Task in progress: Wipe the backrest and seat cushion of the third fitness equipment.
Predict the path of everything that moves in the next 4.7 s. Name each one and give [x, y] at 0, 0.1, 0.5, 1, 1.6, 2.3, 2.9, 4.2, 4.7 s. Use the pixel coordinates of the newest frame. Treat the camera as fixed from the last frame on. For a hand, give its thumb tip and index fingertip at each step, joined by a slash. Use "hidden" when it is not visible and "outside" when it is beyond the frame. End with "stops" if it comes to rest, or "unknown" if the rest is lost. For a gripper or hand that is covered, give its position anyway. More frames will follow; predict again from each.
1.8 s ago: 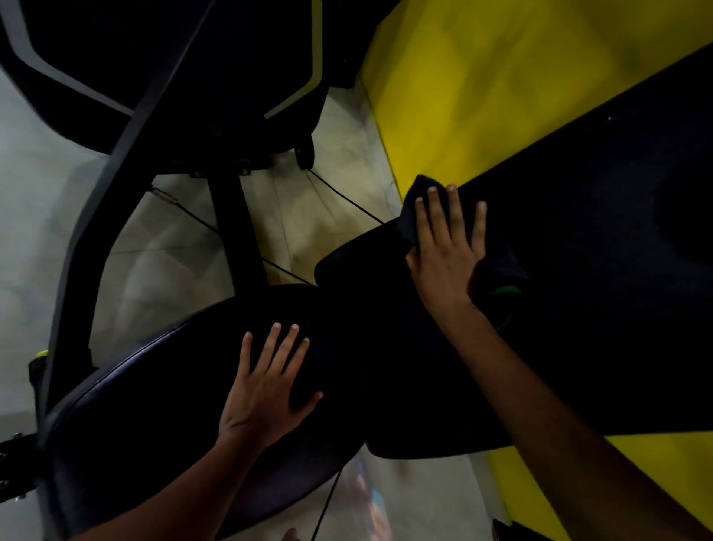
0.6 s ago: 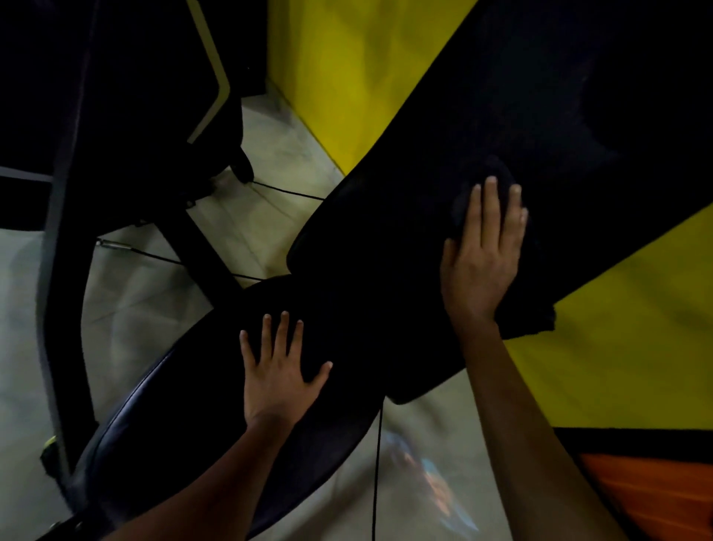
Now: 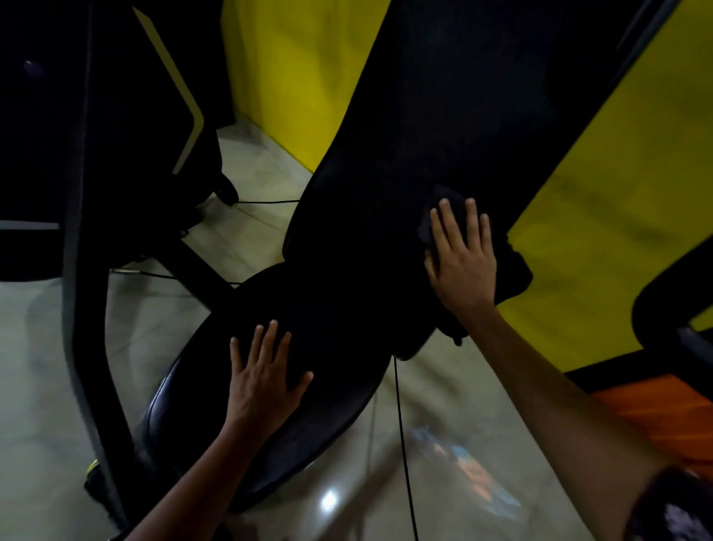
dark grey cleaning cloth: [474, 262] [457, 286] [492, 232] [485, 246] [471, 220] [503, 97] [502, 51] [365, 375] [369, 361]
left hand: [311, 371]/[282, 346] [308, 375]/[278, 352] [308, 373]/[279, 346] [310, 376]/[283, 346] [315, 384]/[291, 351] [367, 355]/[342, 346] [370, 343]/[344, 318] [296, 398]/[269, 362] [292, 394]/[269, 364]
right hand: [426, 258]/[437, 216] [410, 289]/[415, 245] [464, 222]/[468, 185] [459, 226]/[452, 189] [429, 229]/[416, 197] [465, 115]/[438, 67] [454, 56]/outside [335, 349]/[350, 319] [346, 328]/[364, 307]

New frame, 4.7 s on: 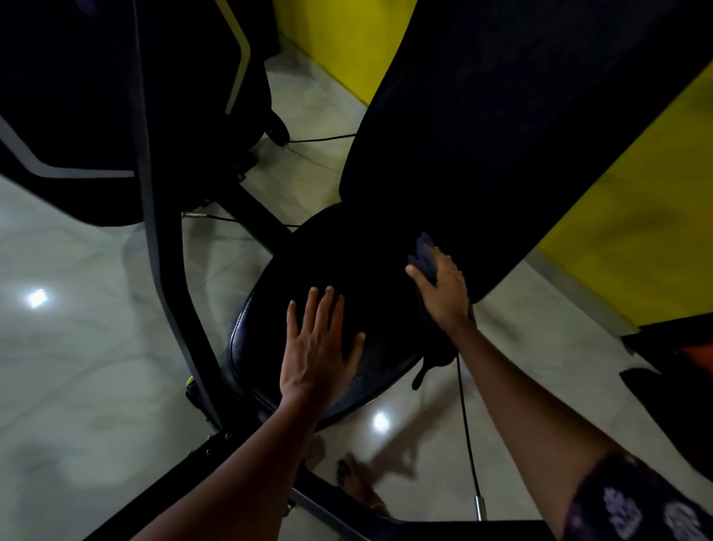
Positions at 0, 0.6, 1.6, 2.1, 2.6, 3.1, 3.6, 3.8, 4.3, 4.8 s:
dark grey cleaning cloth: [432, 303] [432, 302] [420, 301] [400, 272] [389, 265] [384, 230] [385, 319] [398, 260] [374, 286] [346, 301]
left hand: [358, 332]/[334, 303] [357, 330]/[333, 303] [356, 333]/[335, 301] [354, 332]/[331, 303] [303, 335]/[258, 313] [267, 322]/[244, 309] [277, 334]/[256, 319] [279, 335]/[258, 319] [276, 335]/[256, 319] [279, 334]/[262, 317]
right hand: [408, 269]/[427, 248] [391, 273]/[405, 247] [369, 300]/[374, 270] [347, 284]/[345, 254] [325, 272]/[326, 240] [331, 220]/[346, 197] [337, 320]/[344, 281] [352, 241]/[375, 218] [325, 282]/[330, 248] [285, 310]/[292, 274]

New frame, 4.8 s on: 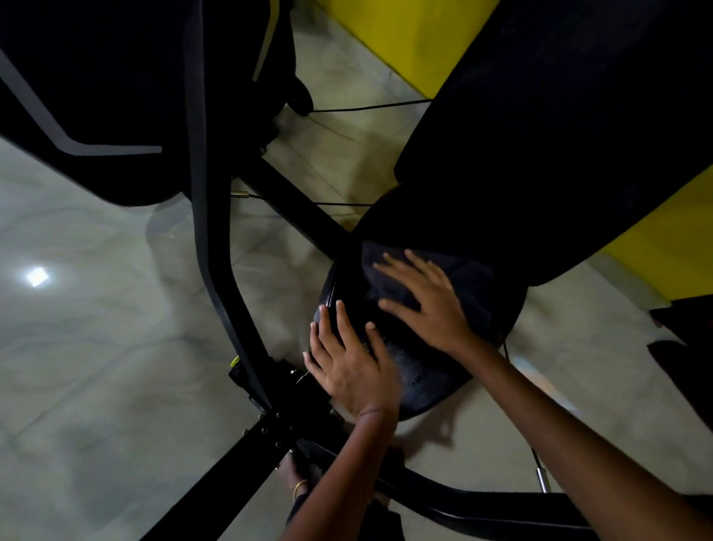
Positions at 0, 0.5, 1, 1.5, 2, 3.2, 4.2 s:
dark grey cleaning cloth: [440, 290] [419, 308] [461, 347] [478, 344] [460, 374] [472, 287] [433, 223]
left hand: [371, 324]/[345, 305] [317, 291]/[328, 284] [340, 293]/[328, 276] [388, 313]/[374, 278] [387, 318]/[374, 286] [380, 323]/[373, 290] [381, 317]/[375, 284]
right hand: [378, 300]/[376, 261] [351, 306]/[361, 270] [445, 332]/[468, 304] [470, 307]/[488, 295] [424, 357]/[464, 345] [418, 251]/[436, 227] [386, 205]/[393, 182]

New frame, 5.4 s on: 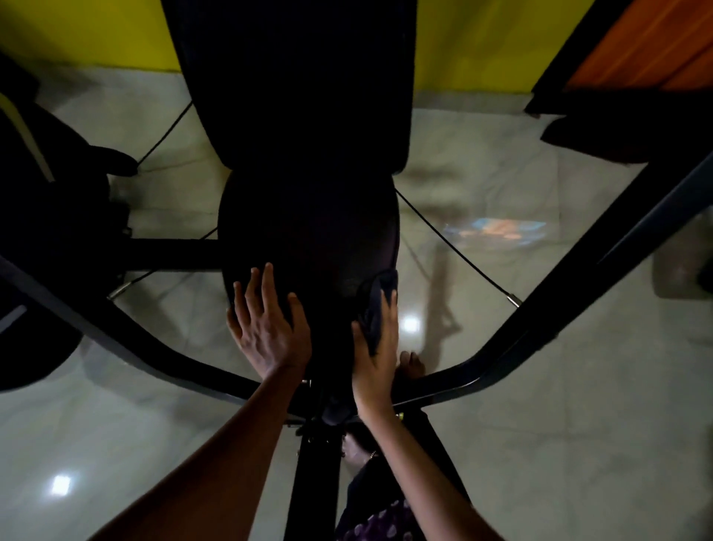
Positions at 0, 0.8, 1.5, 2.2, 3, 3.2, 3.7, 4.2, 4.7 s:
dark grey cleaning cloth: [374, 318] [396, 259] [404, 227] [390, 287] [378, 370] [381, 344] [339, 341] [334, 342] [268, 321]
left hand: [292, 292]/[264, 265] [317, 288]/[285, 260] [338, 272]/[315, 245] [334, 267]/[316, 242] [298, 283]/[280, 253] [257, 320]/[232, 294] [257, 322]/[236, 300] [225, 326]/[230, 310] [219, 381]/[233, 345]
right hand: [353, 321]/[378, 289] [399, 225]/[401, 216] [404, 189]/[396, 187] [368, 281]/[392, 255] [384, 387]/[353, 364] [366, 354]/[327, 356] [342, 358]/[298, 373] [329, 381]/[290, 384] [241, 359]/[219, 338]

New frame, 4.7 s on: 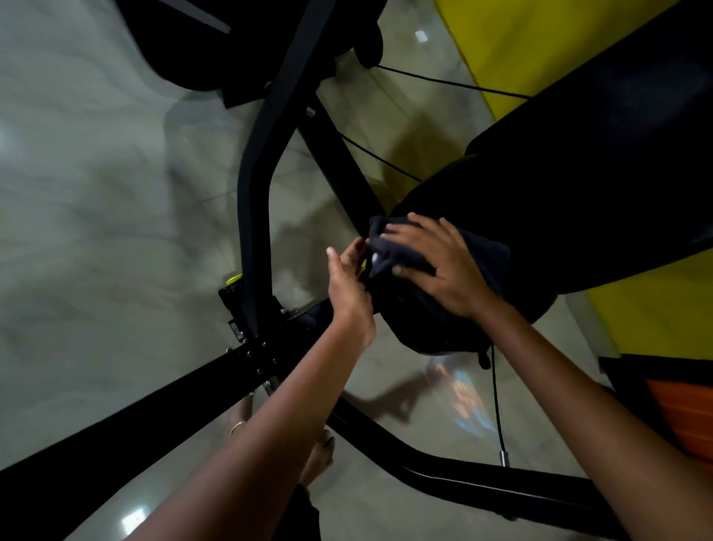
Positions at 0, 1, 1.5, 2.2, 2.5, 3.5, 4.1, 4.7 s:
dark grey cleaning cloth: [440, 262] [445, 200] [460, 188] [487, 175] [509, 209] [545, 267] [537, 271] [475, 318]
left hand: [340, 247]/[370, 241] [428, 241]/[401, 226] [434, 239]/[400, 231] [433, 240]/[397, 227] [434, 238]/[396, 226] [442, 237]/[399, 225] [434, 238]/[396, 221] [407, 258]/[394, 226]
right hand: [394, 258]/[385, 226] [410, 200]/[415, 187] [422, 182]/[420, 173] [466, 146]/[471, 146] [486, 177]/[504, 162] [535, 229]/[549, 223] [512, 242]/[536, 232] [454, 293]/[464, 273]

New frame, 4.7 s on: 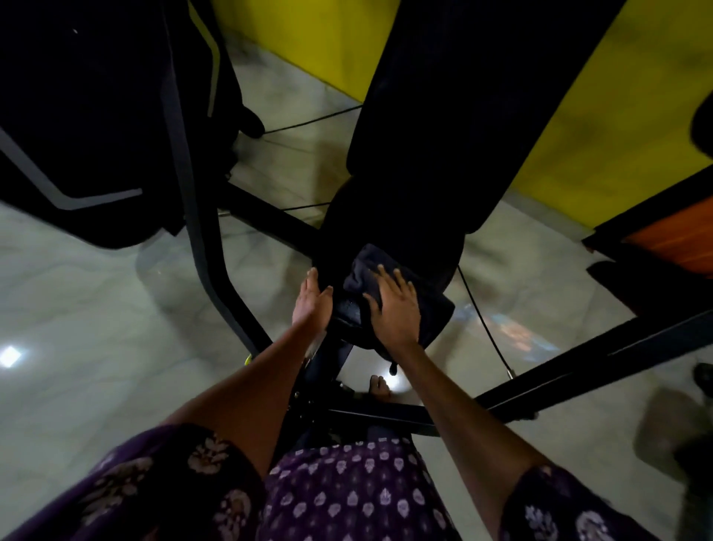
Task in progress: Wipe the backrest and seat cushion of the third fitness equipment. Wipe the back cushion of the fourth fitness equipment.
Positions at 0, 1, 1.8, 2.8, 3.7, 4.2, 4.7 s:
dark grey cleaning cloth: [396, 299] [511, 349] outside outside outside outside outside
left hand: [328, 286]/[311, 268] [393, 271]/[400, 262] outside outside outside outside outside
right hand: [368, 293]/[374, 271] [492, 282]/[493, 256] outside outside outside outside outside

